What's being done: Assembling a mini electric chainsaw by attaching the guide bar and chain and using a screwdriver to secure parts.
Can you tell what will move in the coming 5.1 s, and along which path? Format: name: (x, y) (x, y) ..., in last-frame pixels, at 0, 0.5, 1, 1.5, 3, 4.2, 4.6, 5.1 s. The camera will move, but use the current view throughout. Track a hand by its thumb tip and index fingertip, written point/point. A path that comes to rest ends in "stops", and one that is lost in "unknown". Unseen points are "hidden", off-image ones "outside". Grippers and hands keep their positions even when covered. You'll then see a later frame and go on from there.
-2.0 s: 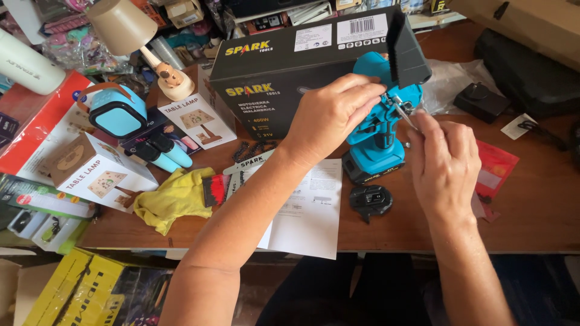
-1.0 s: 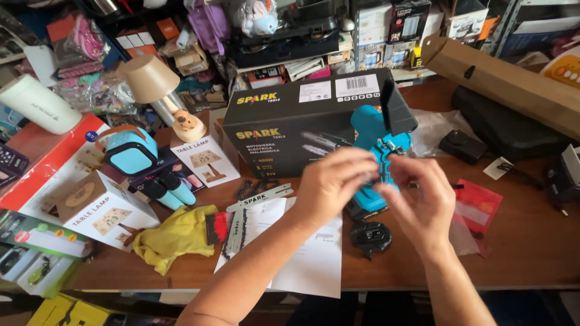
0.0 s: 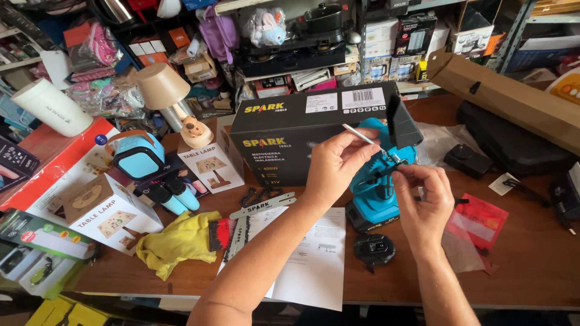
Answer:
left hand: (378, 146)/(379, 136) (382, 145)/(381, 139) (384, 146)/(381, 143) (384, 146)/(375, 144) (386, 141)/(370, 146) (379, 150)/(370, 149) (379, 155)/(375, 148) (378, 151)/(375, 147)
right hand: (397, 171)/(405, 166) (367, 175)/(427, 130) (361, 179)/(428, 130) (377, 177)/(414, 139) (377, 175)/(411, 143) (359, 128)/(375, 126) (355, 123)/(370, 137) (357, 127)/(367, 133)

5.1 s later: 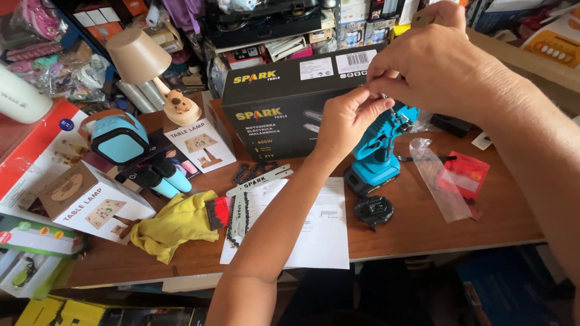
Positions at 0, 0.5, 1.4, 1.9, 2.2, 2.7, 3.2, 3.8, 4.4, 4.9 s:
left hand: (390, 105)/(387, 102) (394, 104)/(388, 98) (395, 135)/(388, 90) (391, 130)/(387, 88) (393, 129)/(392, 85) (392, 107)/(392, 95) (396, 104)/(386, 99) (393, 103)/(389, 102) (399, 105)/(389, 100) (394, 101)/(385, 103)
right hand: (372, 80)/(380, 87) (372, 89)/(390, 80) (380, 84)/(392, 84) (375, 85)/(392, 86) (381, 88)/(388, 83) (376, 93)/(392, 81) (371, 93)/(394, 83) (391, 76)/(382, 78) (383, 81)/(390, 80) (380, 76)/(394, 79)

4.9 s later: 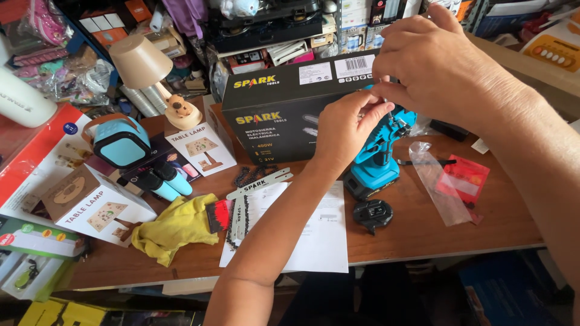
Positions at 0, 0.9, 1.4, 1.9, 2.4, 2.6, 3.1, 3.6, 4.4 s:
right hand: (376, 82)/(389, 85) (381, 85)/(385, 82) (373, 90)/(393, 85) (384, 88)/(373, 84) (381, 95)/(387, 85) (381, 97)/(388, 83) (371, 101)/(393, 85) (389, 97)/(380, 94) (374, 100)/(391, 92)

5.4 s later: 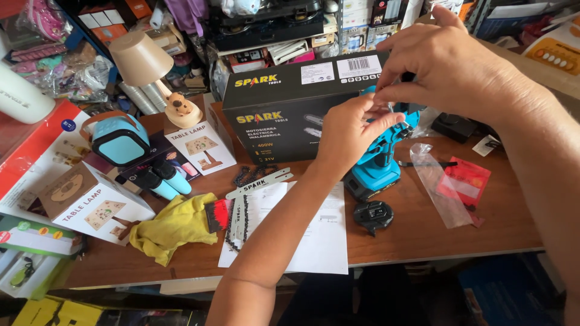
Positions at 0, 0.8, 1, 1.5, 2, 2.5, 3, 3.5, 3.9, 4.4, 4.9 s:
small silver screwdriver: (389, 106) (352, 92) (358, 92) (360, 97) (359, 97) (376, 116) (392, 133) (402, 133) (393, 135) (389, 140) (401, 130)
left hand: (402, 118)/(387, 111) (365, 101)/(367, 94) (373, 109)/(371, 97) (375, 114)/(372, 96) (377, 114)/(365, 117) (366, 171)/(357, 167) (356, 131)/(360, 112) (377, 128)/(382, 111) (380, 126)/(387, 113) (381, 126)/(387, 114) (384, 122)/(389, 112)
right hand: (378, 97)/(393, 92) (415, 134)/(422, 130) (391, 135)/(398, 132) (389, 125)/(393, 128) (389, 128)/(391, 130) (369, 176)/(368, 167) (413, 151)/(412, 144) (427, 153)/(419, 147) (414, 153)/(413, 146) (405, 155)/(401, 149) (424, 144)/(421, 140)

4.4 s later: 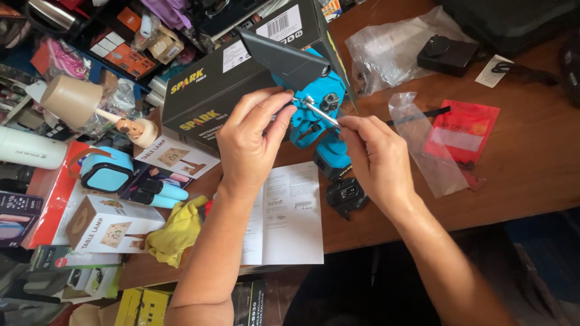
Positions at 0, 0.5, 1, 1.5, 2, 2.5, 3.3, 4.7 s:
small silver screwdriver: (323, 114) (324, 102) (327, 106) (361, 123) (334, 113) (337, 120) hidden (272, 90)
left hand: (294, 107)/(293, 92) (298, 100)/(297, 88) (298, 100)/(297, 88) (296, 105)/(296, 92) (291, 110)/(292, 95) (292, 113)/(293, 97) (275, 138)/(278, 125) (289, 99)/(279, 87)
right hand: (345, 128)/(340, 121) (356, 113)/(352, 109) (352, 124)/(350, 113) (369, 134)/(369, 125) (352, 130)/(350, 122) (359, 135)/(356, 125) (314, 147)/(353, 94) (323, 124)/(360, 70)

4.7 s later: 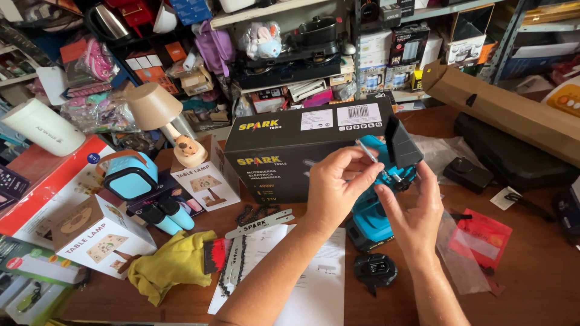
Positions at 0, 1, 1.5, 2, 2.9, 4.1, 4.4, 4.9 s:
small silver screwdriver: (371, 156) (372, 160) (372, 163) (372, 159) (374, 161) (380, 168) stops
left hand: (383, 166)/(376, 155) (378, 168)/(384, 163) (385, 168)/(386, 158) (384, 166)/(383, 153) (379, 169)/(385, 156) (390, 196)/(383, 153) (384, 177)/(375, 168) (381, 167)/(377, 167)
right hand: (379, 192)/(419, 161) (389, 186)/(425, 177) (390, 178)/(407, 180) (385, 180)/(408, 177) (384, 177)/(387, 158) (365, 149)/(372, 145) (363, 150)/(376, 146) (373, 158)/(364, 148)

